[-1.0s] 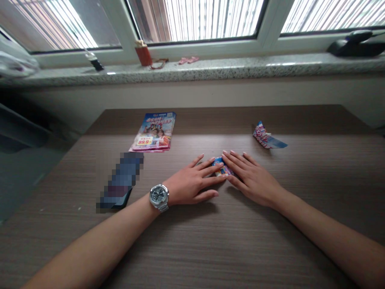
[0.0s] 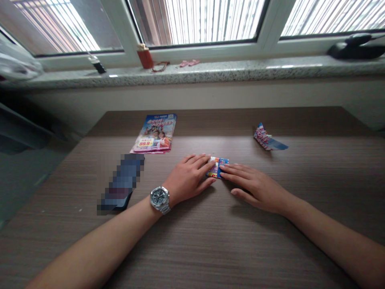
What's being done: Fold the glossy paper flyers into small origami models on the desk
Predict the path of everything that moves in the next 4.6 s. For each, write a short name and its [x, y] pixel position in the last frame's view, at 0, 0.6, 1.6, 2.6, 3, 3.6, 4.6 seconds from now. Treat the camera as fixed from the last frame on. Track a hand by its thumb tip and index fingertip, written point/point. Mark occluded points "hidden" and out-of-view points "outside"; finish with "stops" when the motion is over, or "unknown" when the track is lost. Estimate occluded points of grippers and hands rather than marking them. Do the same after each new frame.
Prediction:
colorful folded paper flyer: [217, 167] [219, 175] [223, 177] [222, 179] [221, 179] [222, 182] [227, 185]
left hand: [215, 180]/[217, 163] [216, 184]/[220, 171] [219, 189]/[220, 183] [217, 174]/[217, 174] [216, 173]/[219, 170] [217, 175]/[222, 171] [223, 178]/[226, 174]
right hand: [233, 192]/[220, 176] [234, 185]/[221, 176] [235, 185]/[227, 184] [233, 178]/[223, 171] [230, 179]/[221, 172] [228, 177]/[224, 165] [230, 177]/[228, 180]

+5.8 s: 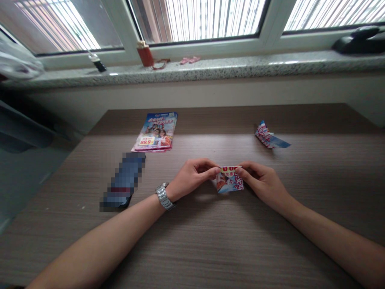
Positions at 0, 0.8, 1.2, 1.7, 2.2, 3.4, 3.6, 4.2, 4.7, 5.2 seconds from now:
left hand: [221, 172]/[221, 173] [220, 170]/[220, 173] [220, 171]/[219, 173] [222, 174]/[222, 174] [222, 173]/[222, 175] [227, 178]/[227, 179] [227, 177]/[224, 179] stops
right hand: [237, 170]/[234, 174] [236, 173]/[234, 175] [236, 172]/[234, 176] [235, 174]/[233, 176] [235, 174]/[232, 177] [235, 176]/[231, 179] [233, 176]/[231, 180] [227, 184]/[223, 183] [225, 186]/[222, 184] [227, 185]/[224, 188]

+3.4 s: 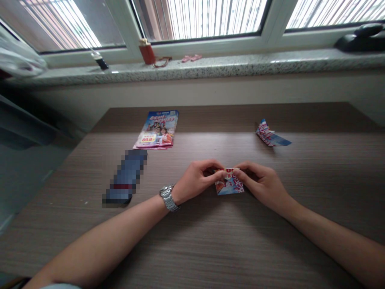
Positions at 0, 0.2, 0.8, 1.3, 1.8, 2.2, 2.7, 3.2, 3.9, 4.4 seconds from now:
colorful folded paper flyer: [229, 181] [228, 182] [228, 182] [228, 183] [228, 183] [226, 179] [225, 175] [225, 175] [224, 172] [223, 172]
left hand: [228, 174]/[227, 176] [227, 174]/[225, 176] [227, 174]/[224, 175] [227, 174]/[224, 176] [227, 174]/[224, 177] [224, 172]/[223, 173] [223, 172]/[223, 165] [221, 165]/[218, 168] stops
right hand: [235, 173]/[231, 176] [234, 173]/[231, 177] [227, 181]/[223, 180] [226, 183]/[222, 181] [227, 182]/[224, 185] [229, 180]/[226, 184] [232, 174]/[229, 176] [233, 173]/[230, 173] [238, 167]/[230, 168] [239, 167]/[238, 168]

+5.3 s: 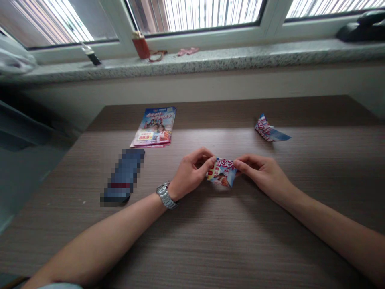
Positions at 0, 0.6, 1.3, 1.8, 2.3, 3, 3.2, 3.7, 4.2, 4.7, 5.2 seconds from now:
colorful folded paper flyer: [221, 172] [229, 167] [227, 167] [228, 169] [228, 167] [225, 168] [224, 168] [225, 168] [226, 169] [228, 167] [230, 165]
left hand: [218, 161]/[215, 165] [221, 175]/[226, 167] [224, 187]/[229, 170] [217, 188]/[227, 172] [217, 188]/[226, 172] [218, 189]/[225, 173] [218, 188]/[225, 173] [219, 181]/[226, 169] [220, 176]/[224, 170] [218, 174]/[223, 169] [219, 167]/[221, 166]
right hand: [235, 164]/[231, 168] [239, 159]/[239, 162] [228, 178]/[219, 156] [227, 179]/[219, 156] [236, 173]/[231, 150] [229, 179]/[221, 155] unknown

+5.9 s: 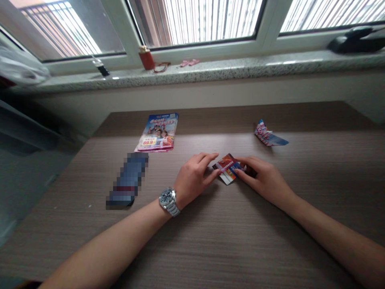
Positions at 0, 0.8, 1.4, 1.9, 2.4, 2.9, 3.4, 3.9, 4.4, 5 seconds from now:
left hand: [220, 171]/[220, 156] [224, 187]/[231, 175] [222, 183]/[227, 168] [221, 186]/[225, 168] [220, 182]/[223, 171] [220, 183]/[224, 173] [221, 182]/[225, 174] [220, 181]/[219, 176] [219, 175]/[216, 174] [218, 170]/[219, 165]
right hand: [236, 171]/[232, 161] [237, 174]/[227, 163] [235, 183]/[225, 174] [236, 182]/[225, 172] [237, 181]/[226, 170] [237, 183]/[227, 175] [240, 183]/[227, 178] [239, 182]/[228, 180] [237, 176]/[231, 174] [234, 170]/[231, 169]

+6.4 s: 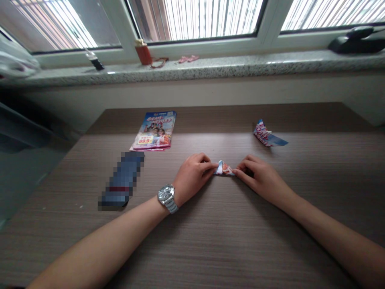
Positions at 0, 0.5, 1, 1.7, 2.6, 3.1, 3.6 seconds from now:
colorful folded paper flyer: [224, 169] [223, 169] [222, 168] [222, 168] [224, 174] [226, 178] [225, 181]
left hand: [215, 170]/[219, 167] [215, 170]/[219, 167] [216, 174]/[224, 170] [216, 176]/[222, 169] [218, 172]/[221, 170] [222, 176]/[224, 173] [223, 177]/[223, 177]
right hand: [235, 171]/[239, 177] [234, 172]/[226, 167] [234, 174]/[223, 169] [233, 176]/[222, 169] [237, 175]/[229, 171] [231, 178]/[227, 176] [230, 180]/[226, 179]

